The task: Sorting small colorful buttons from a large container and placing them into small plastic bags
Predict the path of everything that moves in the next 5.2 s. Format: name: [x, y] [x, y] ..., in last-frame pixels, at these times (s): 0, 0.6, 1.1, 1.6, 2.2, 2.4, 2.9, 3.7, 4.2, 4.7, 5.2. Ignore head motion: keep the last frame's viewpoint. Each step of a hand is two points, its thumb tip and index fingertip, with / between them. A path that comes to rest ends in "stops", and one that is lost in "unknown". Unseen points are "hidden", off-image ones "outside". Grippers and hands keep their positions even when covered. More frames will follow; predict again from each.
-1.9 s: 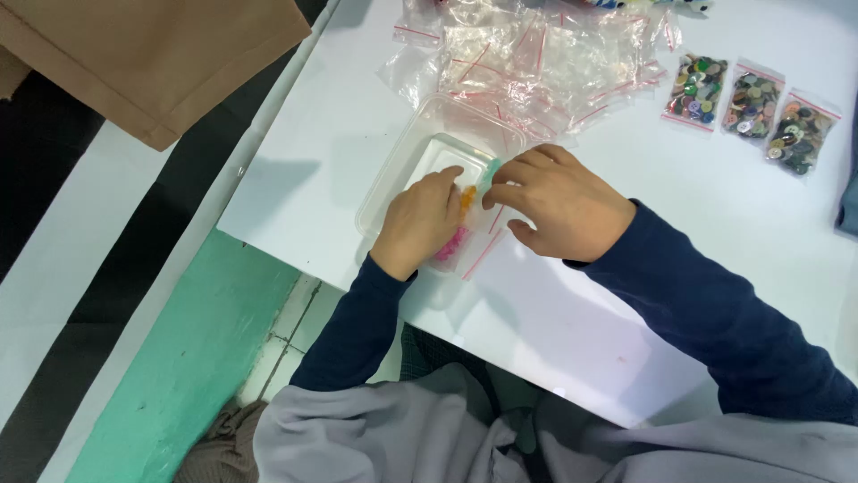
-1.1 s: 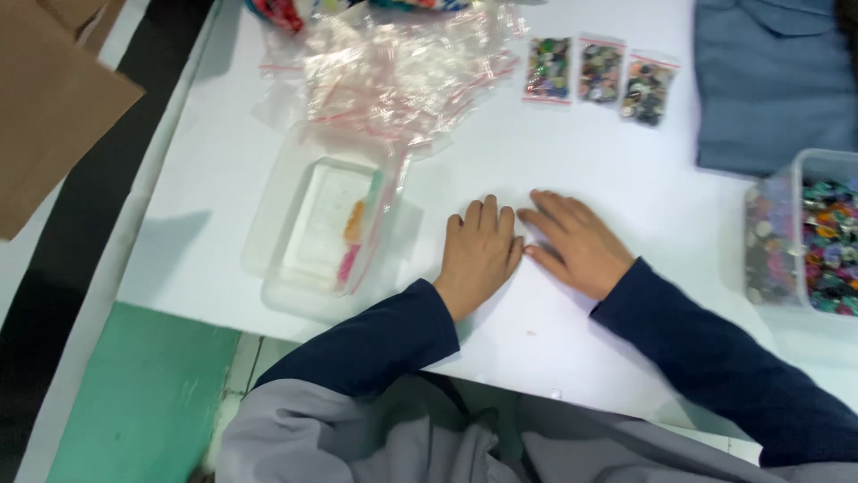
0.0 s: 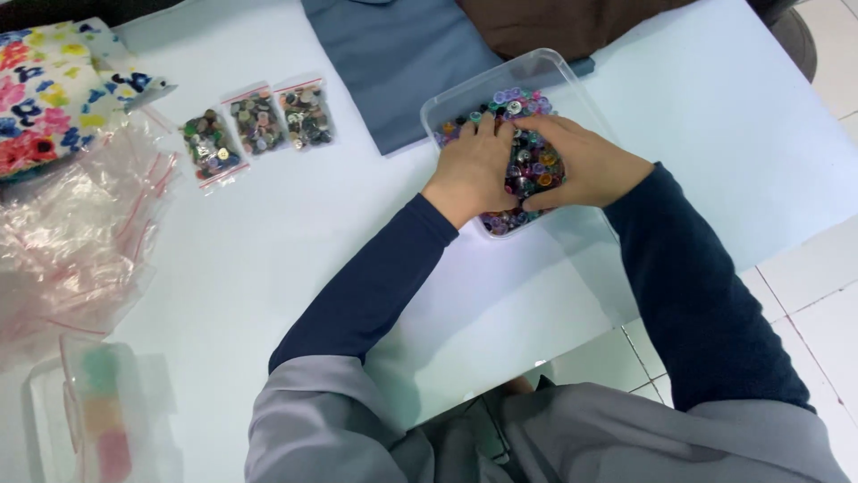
teal translucent button: hidden hidden hidden hidden hidden hidden hidden hidden [502, 131] [336, 161] [317, 222]
teal translucent button: hidden hidden hidden hidden hidden hidden hidden hidden [530, 117] [446, 161] [369, 202]
left hand: [512, 206]/[506, 130] [496, 161]/[496, 140] [506, 130]/[506, 118] [487, 126]/[504, 120] [525, 174]/[513, 119] [521, 212]/[514, 133] [498, 131]/[507, 111] [501, 177]/[496, 162] [517, 138]/[500, 133] [349, 166]/[336, 159] [333, 223]/[320, 219]
right hand: [522, 207]/[515, 124] [511, 169]/[507, 128] [501, 157]/[503, 125] [519, 142]/[525, 121] [518, 120]/[517, 105] [515, 130]/[512, 111] [531, 128]/[522, 110] [537, 120]/[520, 116] [535, 118]/[521, 112] [418, 193]/[412, 177] [363, 208]/[361, 199]

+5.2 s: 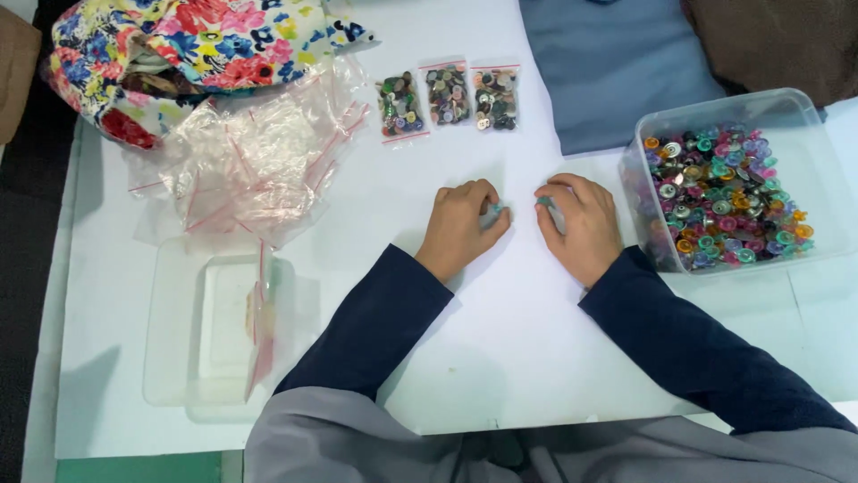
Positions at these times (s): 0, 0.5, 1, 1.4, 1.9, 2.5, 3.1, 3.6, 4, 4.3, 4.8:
teal translucent button: [497, 208] [501, 207] [500, 202] [500, 202] [539, 194] [539, 194] [539, 194] [539, 194] [539, 194] hidden hidden
teal translucent button: hidden hidden hidden hidden hidden hidden hidden [697, 116] [477, 169] [434, 204] [432, 210]
teal translucent button: hidden hidden hidden hidden hidden hidden hidden [725, 154] [556, 203] [488, 208] [469, 207]
left hand: [507, 213]/[495, 205] [515, 209]/[497, 202] [512, 206]/[497, 200] [509, 207]/[497, 198] [591, 181]/[584, 145] [676, 157]/[688, 153] [706, 134]/[711, 136] [688, 127]/[708, 108] [479, 177]/[486, 156] [438, 209]/[438, 197] [438, 219]/[438, 207]
right hand: [538, 206]/[540, 196] [541, 201]/[540, 187] [541, 203]/[540, 189] [540, 203]/[541, 186] [598, 207]/[613, 164] [734, 178]/[728, 155] [713, 182]/[712, 170] [736, 153]/[715, 139] [557, 209]/[547, 200] [488, 216]/[487, 204] [465, 210]/[470, 202]

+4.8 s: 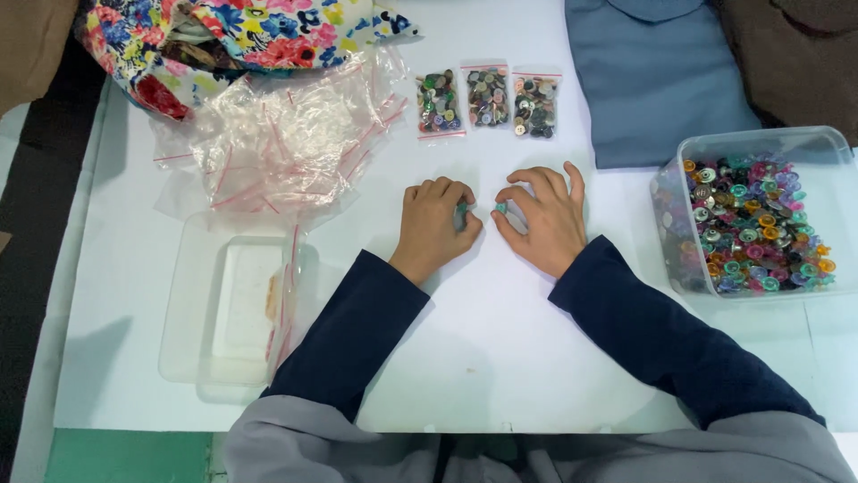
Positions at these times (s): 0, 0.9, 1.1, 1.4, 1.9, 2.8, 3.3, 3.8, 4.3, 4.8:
left hand: [469, 217]/[469, 205] [460, 216]/[463, 196] [460, 214]/[464, 194] [458, 213]/[464, 194] [455, 210]/[463, 193] [586, 219]/[601, 195] [697, 257]/[710, 191] [694, 197]/[714, 177] [754, 188]/[768, 166] [770, 181]/[771, 174]
right hand: [496, 210]/[502, 203] [493, 215]/[497, 196] [495, 213]/[499, 201] [505, 206]/[505, 197] [532, 208]/[538, 199] [727, 214]/[735, 182] [713, 260]/[727, 173] [733, 212]/[734, 169] [789, 212]/[776, 169] [804, 207]/[779, 166]

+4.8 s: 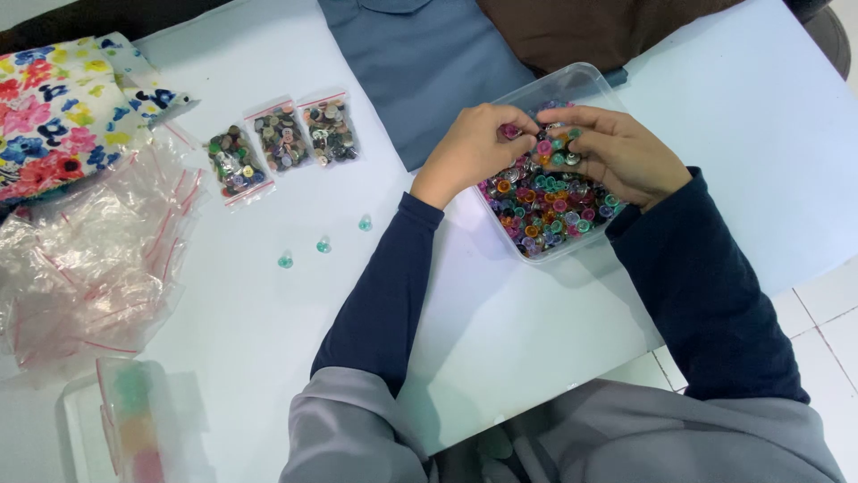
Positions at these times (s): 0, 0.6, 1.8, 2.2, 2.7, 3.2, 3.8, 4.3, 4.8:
teal translucent button: hidden hidden [416, 206] [373, 249] hidden hidden hidden hidden [375, 228]
teal translucent button: hidden hidden [505, 150] [414, 230] [413, 223] hidden hidden [414, 212] [416, 211]
left hand: [534, 136]/[538, 127] [532, 139]/[540, 115] [422, 215]/[413, 204] [380, 253]/[372, 248] [382, 249]/[364, 214] [380, 243]/[379, 214] [382, 233]/[380, 205] [384, 236]/[378, 204] [444, 177]/[436, 137]
right hand: [572, 148]/[543, 117] [575, 137]/[541, 115] [495, 159]/[493, 140] [410, 235]/[412, 230] [401, 230]/[385, 210] [407, 219]/[392, 209] [403, 216]/[392, 207] [402, 219]/[395, 201] [481, 178]/[471, 113]

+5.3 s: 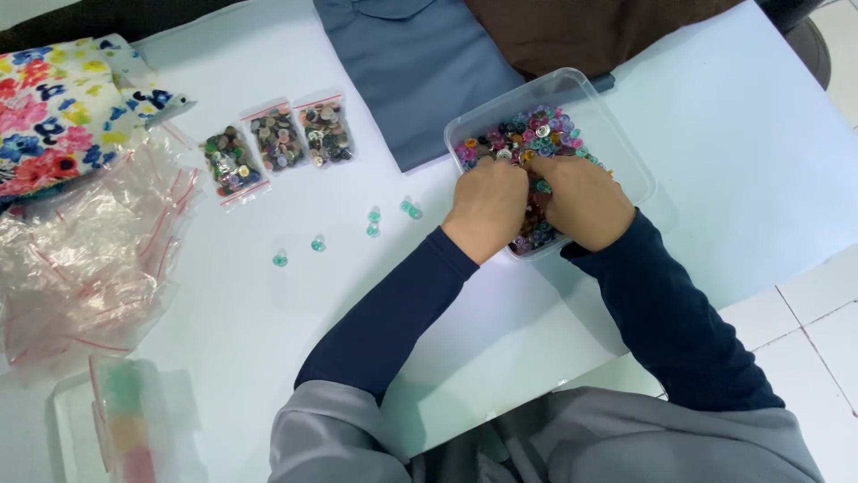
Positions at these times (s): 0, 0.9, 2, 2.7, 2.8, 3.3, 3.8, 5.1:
teal translucent button: hidden [505, 179] [294, 274] [298, 260] stops
teal translucent button: hidden [540, 182] hidden hidden hidden [345, 240] [344, 241] [334, 248]
left hand: [501, 199]/[503, 199] [507, 184]/[502, 172] [298, 281]/[289, 270] [295, 270]/[291, 253] [299, 266]/[296, 251] [301, 265]/[296, 247] stops
right hand: [549, 190]/[534, 170] [543, 186]/[527, 169] [324, 283]/[319, 276] [340, 248]/[325, 247] [344, 246]/[329, 246] [344, 245]/[321, 240] [343, 250]/[322, 236] [364, 236]/[358, 220]

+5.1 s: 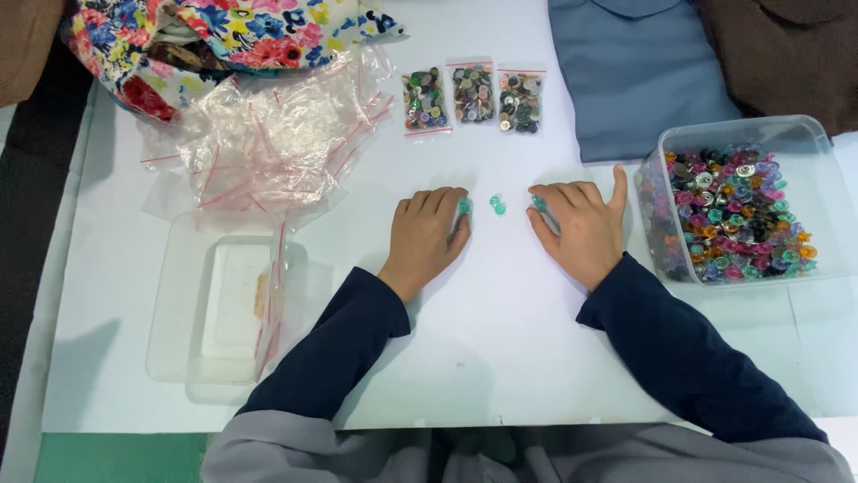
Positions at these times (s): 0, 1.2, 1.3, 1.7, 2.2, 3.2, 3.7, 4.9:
teal translucent button: hidden hidden hidden hidden hidden [454, 179] [421, 213] hidden
teal translucent button: hidden hidden hidden hidden hidden [505, 218] [433, 218] hidden
left hand: [462, 216]/[463, 193] [669, 217]/[693, 193] [669, 209]/[687, 193] [713, 203]/[726, 182] [692, 217]/[702, 208] [452, 188]/[456, 174] [424, 225]/[419, 200] [343, 215]/[334, 198]
right hand: [532, 208]/[533, 191] [711, 225]/[709, 202] [714, 225]/[715, 211] [746, 201]/[740, 186] [726, 226]/[722, 210] [506, 222]/[501, 212] [438, 225]/[431, 206] [353, 203]/[335, 178]

